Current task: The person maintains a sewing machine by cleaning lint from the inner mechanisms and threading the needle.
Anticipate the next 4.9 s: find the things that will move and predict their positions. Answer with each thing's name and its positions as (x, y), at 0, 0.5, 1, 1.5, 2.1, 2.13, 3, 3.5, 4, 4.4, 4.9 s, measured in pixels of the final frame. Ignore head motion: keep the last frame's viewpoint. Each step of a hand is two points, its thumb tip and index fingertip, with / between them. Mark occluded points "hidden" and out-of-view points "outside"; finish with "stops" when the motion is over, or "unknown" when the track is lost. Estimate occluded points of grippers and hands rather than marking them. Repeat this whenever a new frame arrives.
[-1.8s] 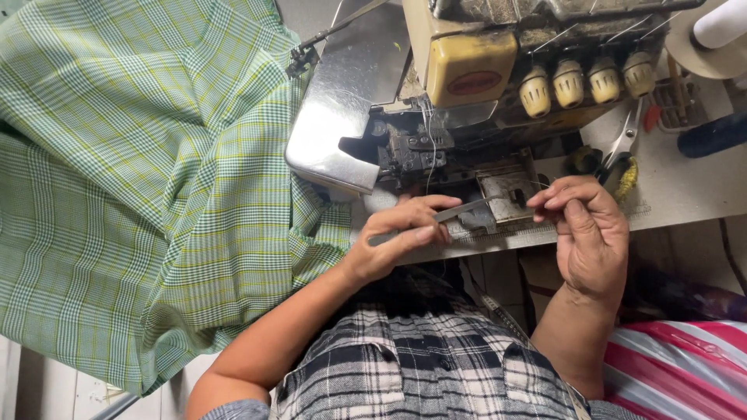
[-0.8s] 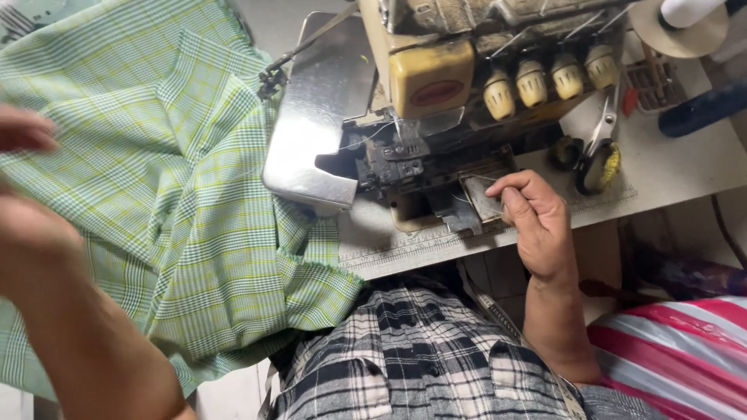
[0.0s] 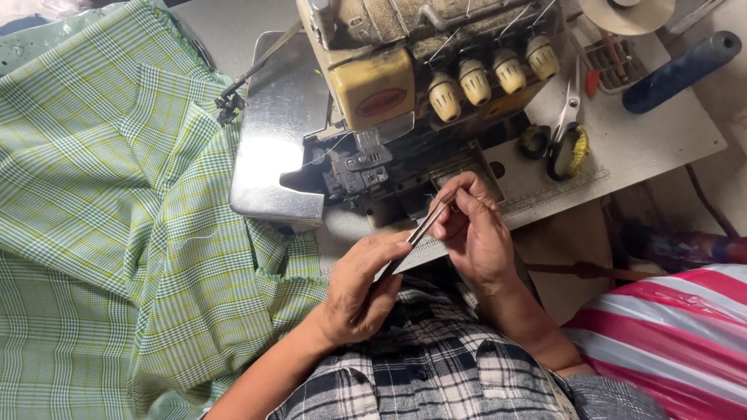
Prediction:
metal tweezers: (413, 239) (416, 234) (419, 229) (421, 230) (425, 232) (425, 232) (419, 231) (396, 246) (362, 218) (369, 207) (379, 197)
long white thread: hidden hidden (468, 177) (470, 171) (477, 177) (477, 177) (465, 173) (457, 194) (406, 185) (409, 170) (413, 168)
left hand: (394, 275)/(405, 246) (405, 267)/(416, 234) (408, 260)/(423, 231) (407, 256)/(424, 228) (412, 264)/(429, 234) (413, 264)/(430, 234) (412, 253)/(428, 230) (384, 261)/(399, 252) (356, 229)/(370, 222) (367, 208)/(377, 199) (377, 198)/(385, 186)
right hand: (457, 194)/(448, 198) (455, 193)/(444, 202) (454, 198)/(442, 203) (453, 199)/(440, 205) (453, 202)/(437, 209) (453, 201)/(437, 209) (449, 205)/(433, 210) (492, 197)/(495, 178) (626, 57)/(627, 58) (591, 53)/(594, 46) (592, 62)/(597, 54)

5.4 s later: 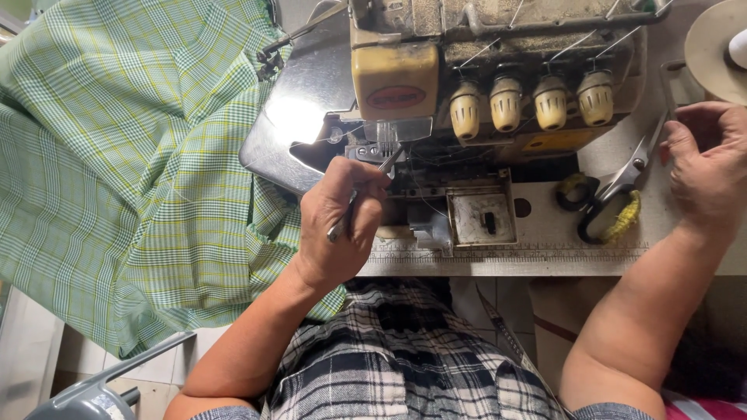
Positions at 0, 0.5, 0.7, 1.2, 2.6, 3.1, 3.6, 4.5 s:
left hand: (365, 190)/(379, 181) (365, 191)/(382, 181) (369, 189)/(380, 178) (373, 188)/(384, 177) (380, 177)/(392, 175) (383, 176)/(389, 170) (381, 181)/(384, 170) (385, 190)/(391, 189)

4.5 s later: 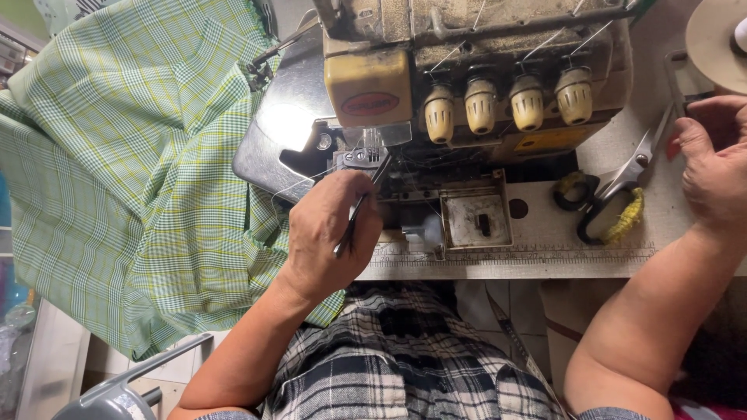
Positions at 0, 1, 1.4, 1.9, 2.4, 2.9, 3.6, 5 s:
metal tweezers: (363, 198) (360, 194) (360, 193) (358, 193) (356, 194) (364, 192) (373, 184) (336, 229)
left hand: (368, 196)/(375, 194) (366, 189)/(376, 183) (367, 189)/(373, 183) (364, 187)/(369, 181) (360, 190)/(363, 183) (371, 189)/(375, 175) (379, 175)/(385, 175) (310, 283)/(340, 245)
right hand: (680, 117)/(695, 110) (681, 119)/(696, 110) (681, 119)/(696, 111) (682, 120)/(695, 112) (680, 121)/(695, 111) (683, 117)/(692, 112) (685, 118)/(693, 113) (718, 139)/(698, 153)

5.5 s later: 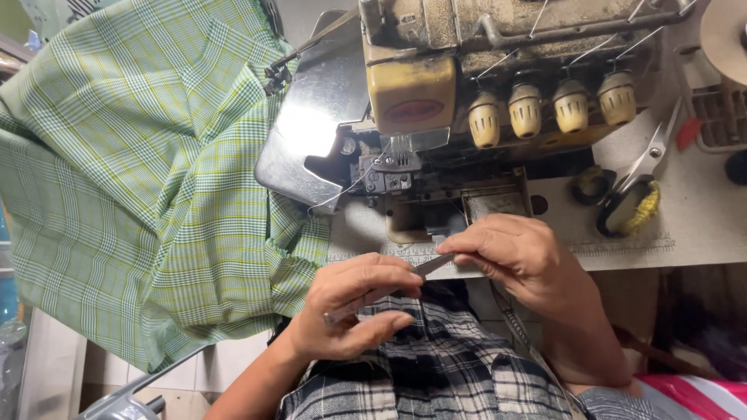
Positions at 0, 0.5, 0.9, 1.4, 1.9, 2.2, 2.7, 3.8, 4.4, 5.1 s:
metal tweezers: (391, 286) (393, 231) (406, 199) (411, 194) (407, 193) (405, 191) (405, 190) (408, 189) (403, 192) (413, 229)
left hand: (413, 317)/(416, 283) (407, 232)/(408, 226) (422, 188)/(417, 190) (427, 180)/(423, 187) (422, 179)/(422, 182) (421, 175)/(423, 180) (422, 176)/(422, 179) (428, 170)/(424, 175) (423, 171)/(420, 177) (428, 224)/(430, 228)
right hand: (459, 262)/(441, 249) (510, 200)/(494, 198) (531, 176)/(524, 170) (528, 178)/(524, 171) (529, 180)/(523, 172) (527, 181)/(522, 172) (525, 181)/(522, 173) (527, 183)/(522, 174) (527, 184)/(521, 175) (488, 189)/(486, 171)

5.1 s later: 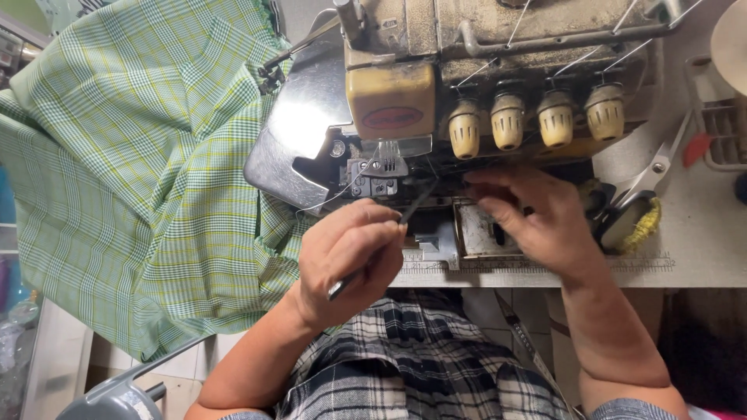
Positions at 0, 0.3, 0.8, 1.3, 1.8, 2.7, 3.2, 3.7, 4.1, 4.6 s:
metal tweezers: (388, 236) (368, 270) (228, 311) (142, 303) (214, 249) (303, 164) (337, 155) (336, 154) (339, 150) (322, 158)
long white thread: (433, 168) (434, 196) (456, 194) (545, 257) (479, 251) (494, 222) (485, 228) (486, 234) (457, 244) (385, 251)
left hand: (403, 231)/(404, 236) (390, 267)/(389, 267) (188, 334)/(248, 294) (119, 306)/(194, 260) (131, 342)/(203, 271) (297, 173)/(316, 161) (326, 156)/(343, 144) (324, 162)/(337, 149) (320, 156)/(342, 152) (311, 154)/(331, 155)
right hand: (473, 198)/(473, 179) (431, 202)/(421, 179) (505, 259)/(501, 251) (691, 397)/(665, 388) (658, 419)/outside (701, 378)/(672, 359) (662, 375)/(662, 363) (660, 396)/(660, 377) outside/(629, 415) (488, 392)/(470, 378)

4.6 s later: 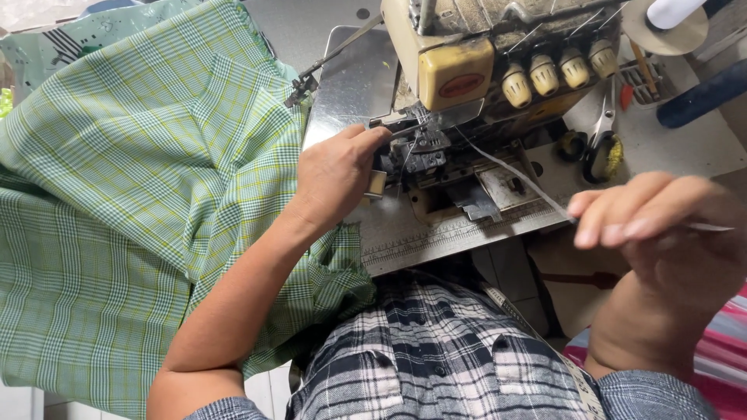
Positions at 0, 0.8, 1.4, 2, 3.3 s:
metal tweezers: (392, 136) (374, 147) (384, 144) (392, 135) (398, 133)
long white thread: (514, 173) (461, 181) (465, 184) hidden hidden
left hand: (376, 138)/(387, 138) (343, 180)/(367, 145) (371, 156)/(388, 140) (375, 142)/(401, 125) (377, 140)/(402, 130)
right hand: (653, 233)/(630, 233) (544, 265)/(525, 251) (460, 161)/(465, 120) (454, 156)/(461, 120) (451, 161)/(455, 123)

